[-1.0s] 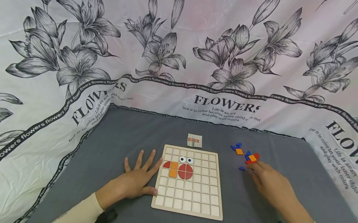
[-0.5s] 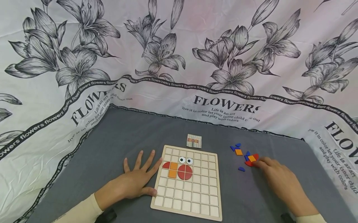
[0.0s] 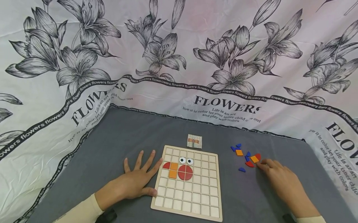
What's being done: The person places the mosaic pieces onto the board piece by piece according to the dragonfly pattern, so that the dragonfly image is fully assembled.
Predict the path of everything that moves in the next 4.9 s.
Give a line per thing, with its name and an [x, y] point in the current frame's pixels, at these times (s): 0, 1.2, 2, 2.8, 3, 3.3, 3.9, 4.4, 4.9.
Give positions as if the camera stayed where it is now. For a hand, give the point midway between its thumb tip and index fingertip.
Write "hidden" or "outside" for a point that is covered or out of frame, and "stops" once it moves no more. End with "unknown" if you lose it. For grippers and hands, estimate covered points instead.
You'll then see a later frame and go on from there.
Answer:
red quarter-circle tile: hidden hidden [204, 170] [166, 170] [165, 171] [165, 174] stops
right hand: [264, 168] [253, 174] [209, 171] [170, 170] [169, 171] [169, 171] [167, 172] [167, 174] [169, 175]

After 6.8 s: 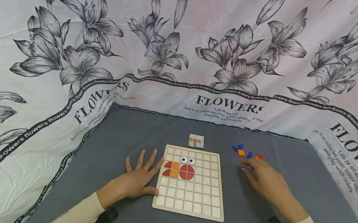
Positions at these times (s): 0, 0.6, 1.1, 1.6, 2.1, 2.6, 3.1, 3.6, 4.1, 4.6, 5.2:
orange square tile: [256, 159] [256, 159] [254, 158] [252, 157] [238, 158] [214, 166] [200, 169] stops
right hand: [243, 166] [259, 163] [257, 161] [255, 156] [240, 160] [215, 167] [202, 169] [200, 170] [200, 170] [200, 167] [233, 158]

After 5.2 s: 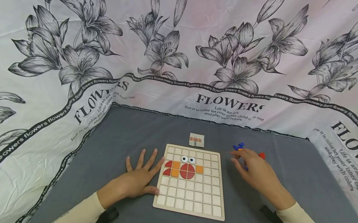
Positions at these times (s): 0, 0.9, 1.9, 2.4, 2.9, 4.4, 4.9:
red quarter-circle tile: [262, 155] [262, 155] [257, 144] [231, 158] [213, 172] [206, 170] [206, 171]
right hand: [234, 157] [263, 159] [259, 146] [237, 159] [216, 173] [210, 174] [209, 175]

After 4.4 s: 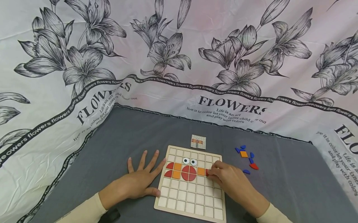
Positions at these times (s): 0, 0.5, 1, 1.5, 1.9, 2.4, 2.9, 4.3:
right hand: [211, 177] [211, 178] [211, 178] [213, 181] [219, 185] [231, 181] [245, 162] [244, 154]

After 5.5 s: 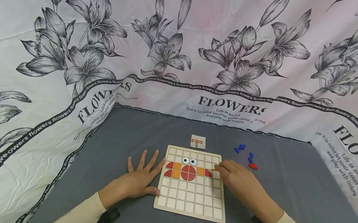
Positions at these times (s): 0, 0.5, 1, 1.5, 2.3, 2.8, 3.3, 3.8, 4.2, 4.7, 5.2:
red quarter-circle tile: [253, 166] [253, 166] [253, 166] [253, 166] [253, 166] [253, 166] [253, 165] [253, 166] [253, 162] [251, 156] [253, 156]
right hand: [221, 170] [208, 181] [203, 182] [203, 183] [206, 185] [227, 180] [256, 171] [257, 171] [255, 168] [254, 161] [256, 159]

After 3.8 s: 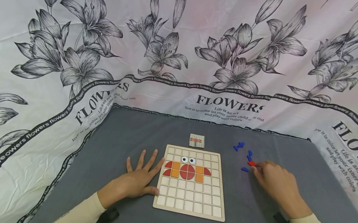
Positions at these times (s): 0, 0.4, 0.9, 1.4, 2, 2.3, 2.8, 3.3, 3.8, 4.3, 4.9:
red quarter-circle tile: [252, 164] [252, 160] [250, 154] [252, 153] [253, 158] [237, 164] [214, 181] [210, 181] stops
right hand: [256, 169] [254, 166] [253, 159] [255, 157] [252, 160] [239, 165] [216, 181] [211, 181] [209, 181] [213, 186] [216, 180]

